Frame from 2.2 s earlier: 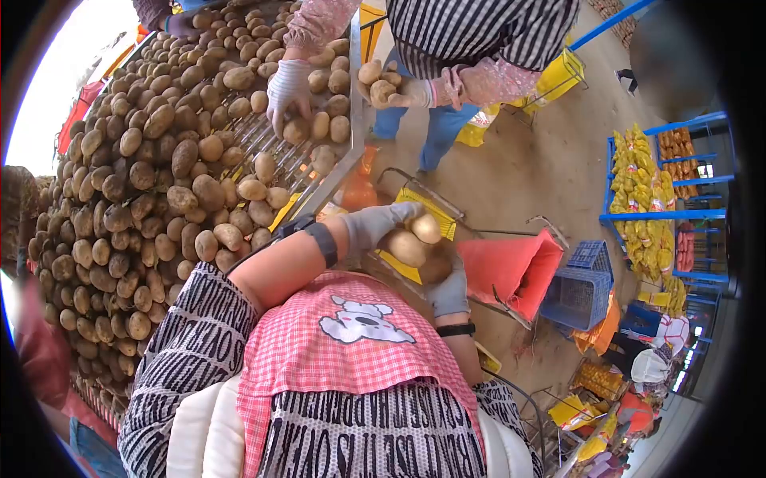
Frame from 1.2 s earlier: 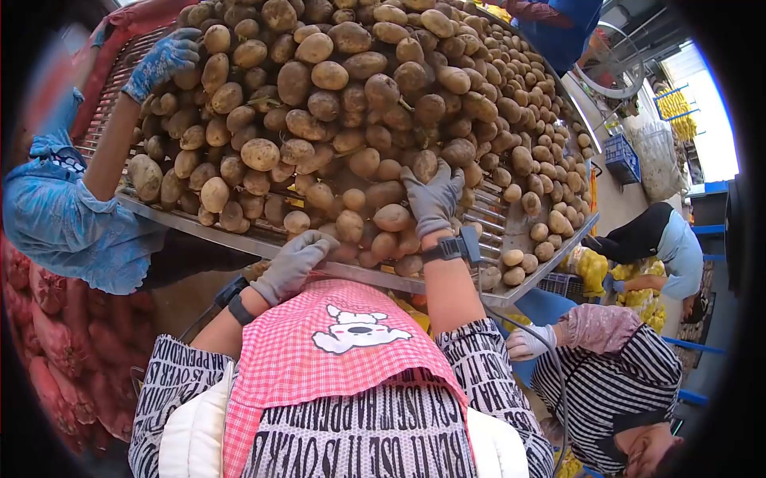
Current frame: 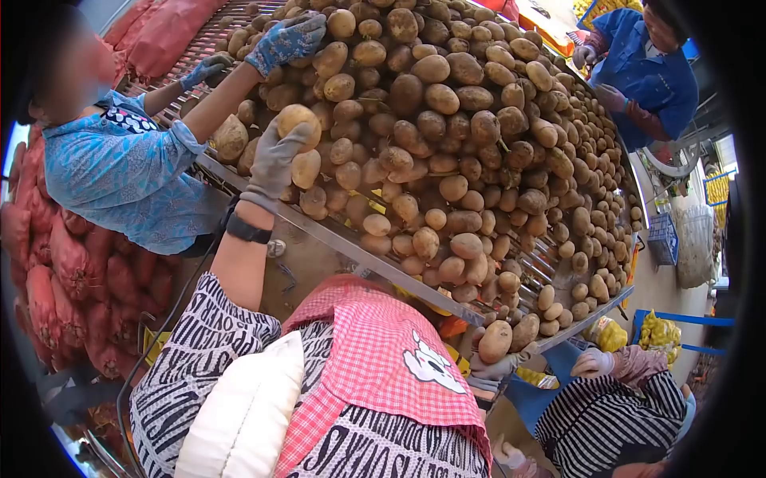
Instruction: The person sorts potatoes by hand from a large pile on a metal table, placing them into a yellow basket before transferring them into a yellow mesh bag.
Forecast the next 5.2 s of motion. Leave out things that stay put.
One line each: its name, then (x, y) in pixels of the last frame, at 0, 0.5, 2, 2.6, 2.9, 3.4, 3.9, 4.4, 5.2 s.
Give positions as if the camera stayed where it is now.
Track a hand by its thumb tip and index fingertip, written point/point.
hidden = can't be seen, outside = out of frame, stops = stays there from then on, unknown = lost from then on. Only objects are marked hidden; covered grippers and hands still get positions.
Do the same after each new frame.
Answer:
pair of oval potatoes: (507, 338) (492, 350) hidden hidden hidden hidden hidden hidden hidden
pair of round potatoes: (298, 125) (307, 162) hidden hidden hidden hidden hidden hidden hidden
handful of small potatoes: hidden hidden hidden (438, 301) (463, 325) (463, 392) (397, 441) (405, 433) (424, 421)
left hand: (307, 132)/(305, 119) (255, 156)/(309, 146) (331, 203)/(319, 176) (400, 273)/(408, 263) (407, 241)/(413, 236) (464, 299)/(469, 296) (471, 371)/(477, 374) (537, 300)/(543, 290) (551, 162)/(555, 149)
right hand: (576, 386)/(571, 356) (523, 359)/(505, 330) (467, 304)/(458, 292) (458, 285)/(443, 270) (475, 322)/(476, 301) (476, 401)/(480, 387) (405, 453)/(410, 441) (415, 441)/(415, 428) (433, 437)/(439, 422)

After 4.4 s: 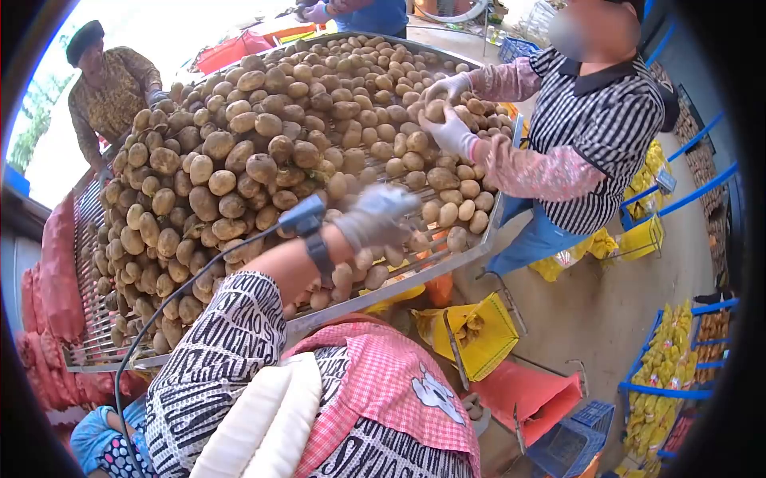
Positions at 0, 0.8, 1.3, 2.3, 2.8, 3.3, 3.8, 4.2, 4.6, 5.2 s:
handful of small potatoes: (474, 409) (472, 387) (452, 416) (419, 457) hidden hidden hidden hidden hidden hidden
left hand: (412, 223)/(411, 211) (323, 130)/(318, 119) (468, 377)/(496, 369) (462, 317)/(465, 319) (453, 315)/(457, 311) (331, 293)/(339, 285) (261, 286)/(258, 273) (318, 238)/(303, 222) (327, 250)/(324, 232) (230, 247)/(245, 231)
right hand: (489, 406)/(477, 398) (494, 390)/(485, 375) (500, 359)/(485, 336) (433, 471)/(439, 460) (485, 445)/(484, 432) (456, 289)/(448, 284) (321, 263)/(312, 245) (400, 196)/(398, 194) (325, 173)/(326, 161) (312, 186)/(316, 176)

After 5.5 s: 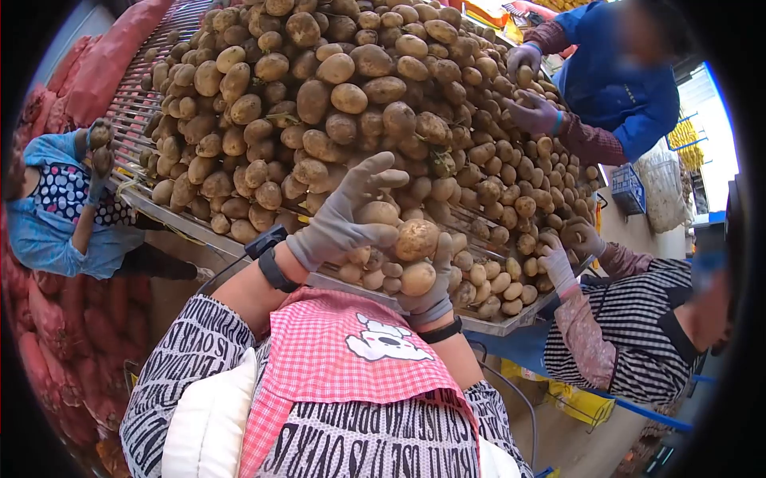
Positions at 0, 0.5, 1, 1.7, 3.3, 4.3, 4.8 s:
handful of large potatoes: (413, 245) (425, 294) (447, 339) (461, 356) (435, 432) hidden hidden
pair of large potatoes: hidden hidden hidden (329, 60) (468, 407) hidden hidden
left hand: (383, 217)/(388, 161) (403, 306)/(431, 235) (327, 98)/(348, 55) (319, 72)/(324, 45) (473, 412)/(479, 404) (459, 352)/(460, 353) (437, 317)/(443, 319)
right hand: (457, 232)/(398, 223) (441, 281)/(401, 271) (484, 352)/(467, 326) (492, 374)/(484, 343) (450, 455)/(446, 427) outside/(323, 475) (463, 396)/(444, 391)

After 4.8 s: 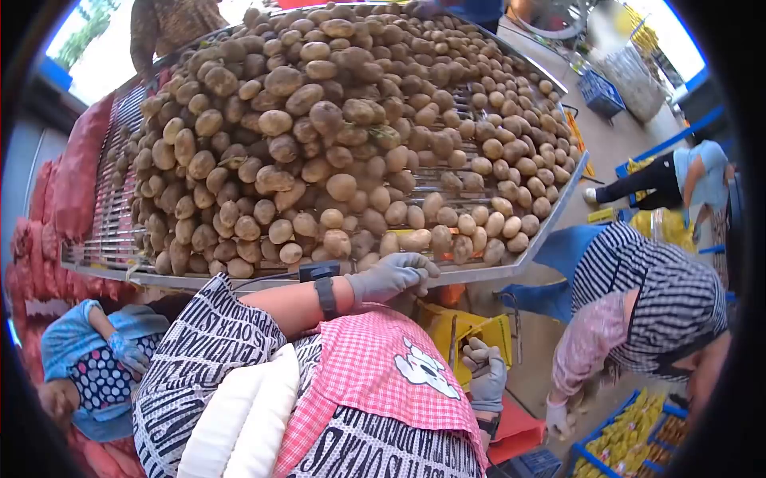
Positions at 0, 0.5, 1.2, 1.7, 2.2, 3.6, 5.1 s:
pair of light potatoes: hidden hidden (257, 152) (179, 138) (165, 157) (485, 335) hidden
large brown potato: hidden hidden hidden (270, 82) (319, 125) (471, 382) hidden
left hand: (426, 274)/(435, 276) (266, 186)/(269, 175) (261, 150)/(255, 135) (191, 148)/(174, 144) (178, 159)/(163, 155) (498, 326)/(493, 332) (440, 308)/(461, 297)
right hand: (495, 348)/(474, 350) (338, 222)/(331, 222) (273, 122)/(271, 112) (269, 94)/(265, 65) (347, 98)/(304, 106) (484, 385)/(482, 377) (430, 388)/(432, 380)

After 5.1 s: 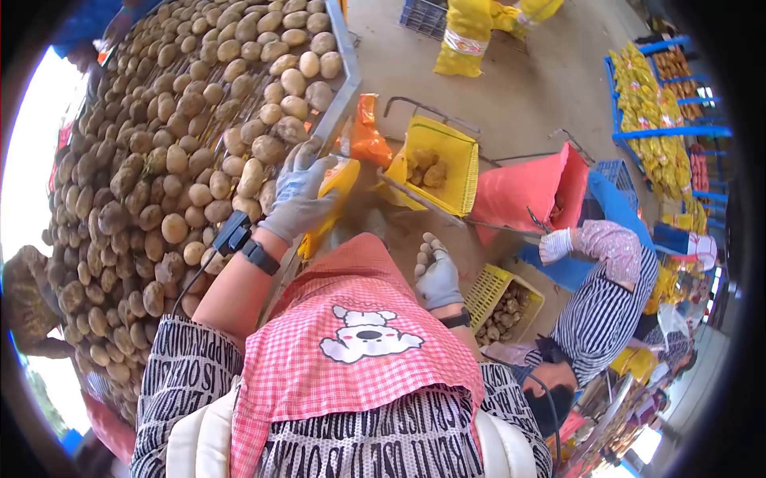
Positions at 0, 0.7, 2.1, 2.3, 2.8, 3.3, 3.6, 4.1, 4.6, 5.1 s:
yellow mesh bag: (329, 201) (329, 201) (330, 205) (329, 206) (319, 219) (332, 221) (357, 227) (363, 246) (352, 273) (323, 288)
left hand: (332, 189)/(332, 159) (336, 199)/(336, 190) (301, 223)/(312, 214) (307, 226)/(313, 219) (311, 226)/(307, 217) (307, 266)/(293, 259) (356, 285)/(353, 279) (392, 300)/(382, 293) (284, 291)/(287, 287) (316, 300)/(299, 304)
right hand: (436, 242)/(429, 235) (442, 210)/(441, 213) (348, 257)/(345, 232) (344, 254)/(338, 232) (330, 232)/(331, 228) (360, 195)/(348, 196) (399, 194)/(382, 189) (376, 284)/(375, 282) (396, 284)/(403, 251) (333, 256)/(327, 248)

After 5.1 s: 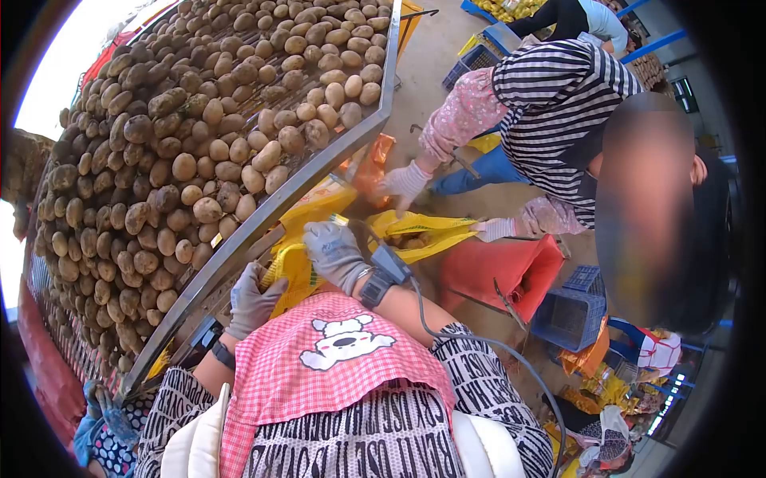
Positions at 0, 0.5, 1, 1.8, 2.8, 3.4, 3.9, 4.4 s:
yellow mesh bag: (293, 265) (284, 261) (368, 182) (428, 188) (427, 183) (430, 201) (426, 217) (422, 222)
left hand: (281, 280)/(265, 277) (268, 287)/(256, 270) (331, 169)/(335, 152) (406, 152)/(414, 148) (412, 155)/(410, 153) (402, 192)/(393, 184) (407, 194)/(398, 192) (404, 210)/(399, 216)
right hand: (310, 249)/(308, 240) (299, 236)/(293, 223) (409, 148)/(412, 137) (475, 197)/(480, 186) (464, 194)/(464, 186) (451, 237)/(458, 237) (444, 265)/(447, 275) (445, 265)/(441, 265)

